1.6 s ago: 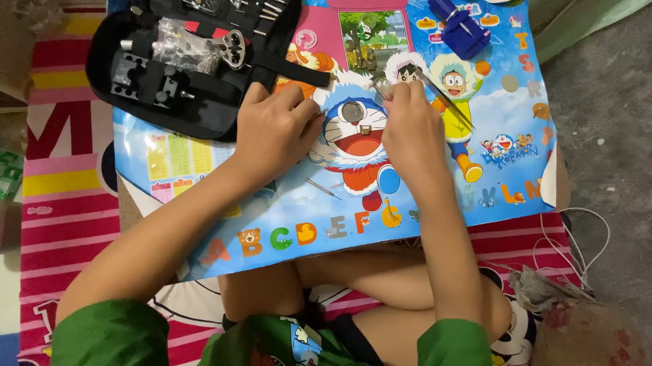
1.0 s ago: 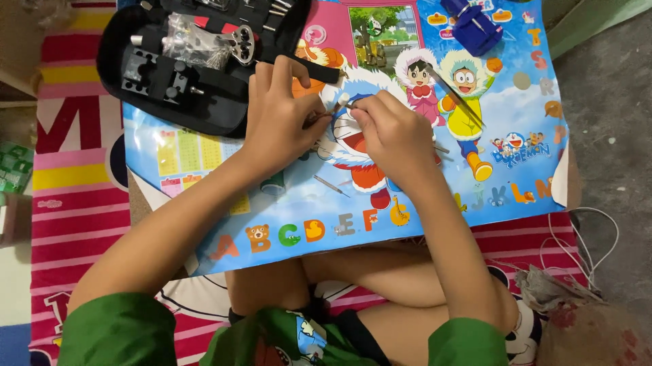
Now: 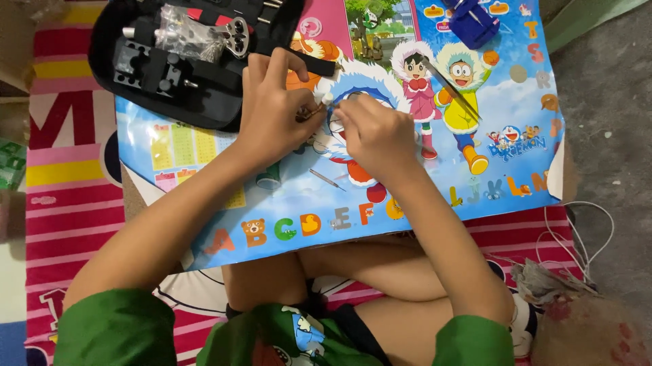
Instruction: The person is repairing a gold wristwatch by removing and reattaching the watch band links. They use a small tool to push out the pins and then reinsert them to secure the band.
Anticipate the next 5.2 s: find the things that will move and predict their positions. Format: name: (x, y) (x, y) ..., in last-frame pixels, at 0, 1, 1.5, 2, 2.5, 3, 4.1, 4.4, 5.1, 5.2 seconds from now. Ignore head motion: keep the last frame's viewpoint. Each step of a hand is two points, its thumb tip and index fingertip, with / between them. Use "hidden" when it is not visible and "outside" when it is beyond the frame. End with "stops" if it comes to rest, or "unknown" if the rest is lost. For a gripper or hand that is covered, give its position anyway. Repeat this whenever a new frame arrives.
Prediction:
gold wristwatch: (310, 113) (308, 113) (307, 105) (311, 113) (310, 107) (313, 117) (330, 116) (330, 118) (326, 108) (327, 112)
small watchmaker's hammer: (375, 122) (386, 115) (468, 309) (320, 343) (423, 159) (436, 105) stops
left hand: (320, 111)/(308, 113) (319, 111)/(308, 113) (322, 104)/(307, 107) (322, 110)/(313, 115) (322, 110)/(311, 112) (332, 121)/(315, 117) (329, 99)/(320, 120) (327, 96)/(319, 125) (297, 69)/(329, 84) (300, 70)/(330, 86)
right hand: (346, 109)/(344, 110) (359, 95)/(361, 97) (426, 279)/(388, 252) (378, 263)/(405, 242) (390, 156)/(383, 123) (393, 82)/(408, 62) (326, 119)/(334, 105) (329, 116)/(341, 106) (354, 107)/(367, 93) (359, 104)/(367, 97)

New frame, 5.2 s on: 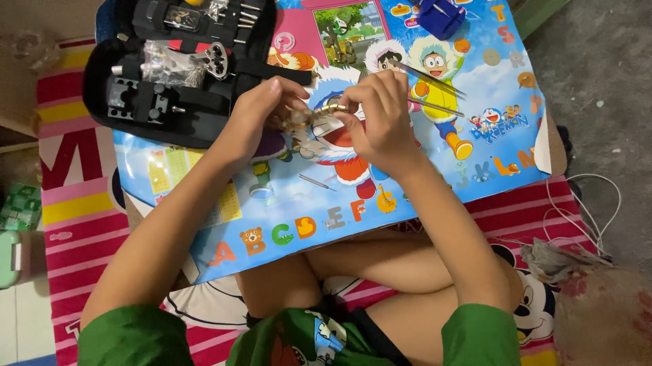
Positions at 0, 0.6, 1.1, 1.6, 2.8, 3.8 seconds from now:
gold wristwatch: (305, 119) (318, 165) (314, 166) (326, 170) (325, 175) (291, 114)
small watchmaker's hammer: (414, 100) (414, 100) (414, 100) (414, 100) (414, 100) (416, 66)
thin metal pin punch: (318, 182) (318, 182) (318, 182) hidden (403, 204) hidden
left hand: (275, 84)/(306, 95) (319, 147)/(305, 141) (295, 160)/(339, 149) (325, 181)/(318, 159) (330, 189)/(316, 172) (301, 92)/(280, 97)
right hand: (332, 107)/(339, 100) (341, 104)/(344, 106) (341, 104)/(343, 104) (341, 104)/(343, 104) (405, 197)/(410, 192) (407, 71)/(395, 65)

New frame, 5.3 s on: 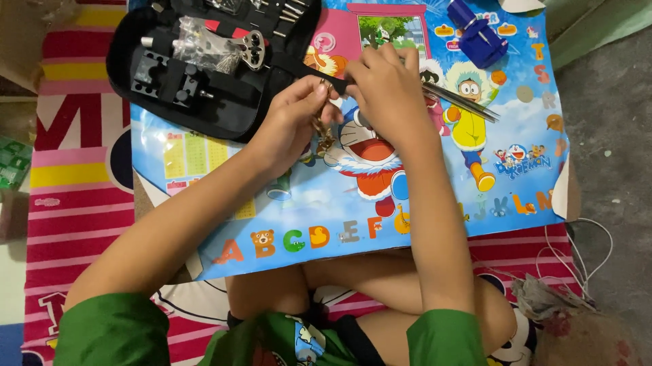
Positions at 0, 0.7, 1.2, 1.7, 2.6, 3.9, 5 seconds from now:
gold wristwatch: (324, 124) (315, 94) (312, 95) (313, 99) (307, 97) (308, 99) (311, 102)
left hand: (321, 88)/(333, 95) (319, 91)/(325, 94) (324, 96)/(326, 96) (330, 104)/(325, 93) (325, 102)/(326, 93) (322, 100)/(323, 97) (326, 105)/(325, 101)
right hand: (350, 86)/(352, 72) (337, 86)/(335, 72) (337, 84)/(336, 76) (342, 88)/(338, 79) (332, 93)/(335, 86) (381, 104)/(383, 97) (375, 106)/(374, 118)

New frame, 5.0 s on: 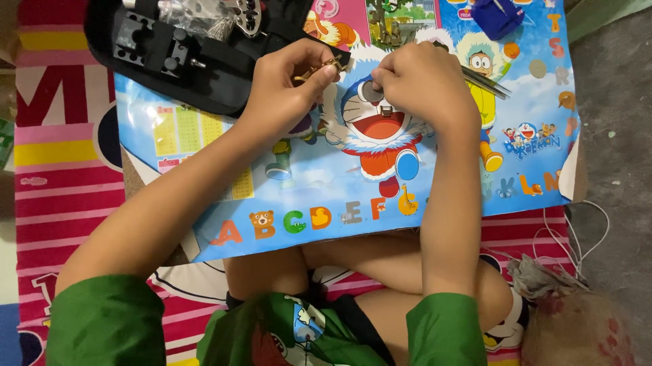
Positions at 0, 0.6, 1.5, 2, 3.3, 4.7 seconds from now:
gold wristwatch: (317, 71) (315, 71) (314, 72) (315, 72) (323, 97) (321, 98)
left hand: (332, 75)/(332, 71) (332, 74)/(330, 68) (330, 74)/(330, 69) (331, 76)/(330, 72) (339, 103)/(337, 97) (341, 97)/(339, 90)
right hand: (385, 78)/(383, 92) (370, 85)/(387, 77) (370, 89)/(380, 89) (371, 91)/(377, 79) (342, 90)/(343, 82) (346, 86)/(346, 78)

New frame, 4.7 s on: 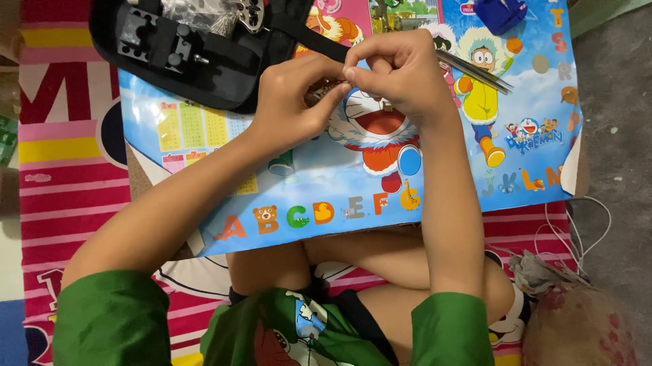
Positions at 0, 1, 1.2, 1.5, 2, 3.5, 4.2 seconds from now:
gold wristwatch: (324, 90) (328, 89) (329, 90) (330, 94) (331, 96) (337, 89) (325, 89)
right hand: (350, 78)/(349, 70) (352, 80)/(352, 70) (359, 80)/(358, 70) (359, 79)/(358, 72) (357, 86)/(354, 76) (353, 87)/(354, 75) (355, 94)/(357, 86)

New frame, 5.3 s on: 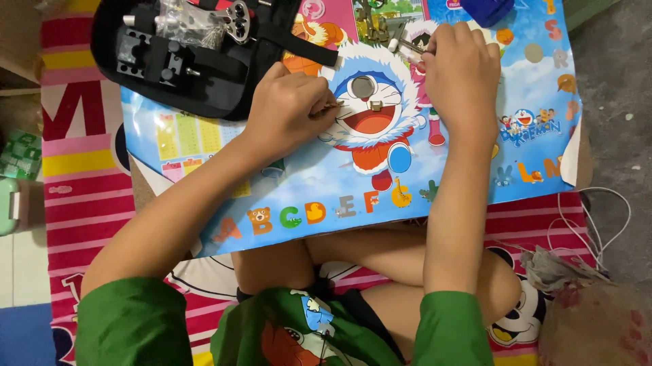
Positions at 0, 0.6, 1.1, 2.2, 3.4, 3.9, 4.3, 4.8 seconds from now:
small watchmaker's hammer: (438, 61) (441, 53) (460, 46) (398, 123) (397, 120) (390, 125) (397, 121) (415, 112)
left hand: (330, 102)/(312, 110) (334, 109)/(310, 115) (334, 108)/(312, 115) (334, 107)/(316, 95) (333, 106)/(314, 100) stops
right hand: (429, 55)/(436, 48) (426, 49)/(426, 37) (432, 27)/(430, 14) (371, 99)/(356, 104) (368, 105)/(353, 98) (365, 106)/(349, 104) (369, 103)/(355, 109) (399, 84)/(389, 84)

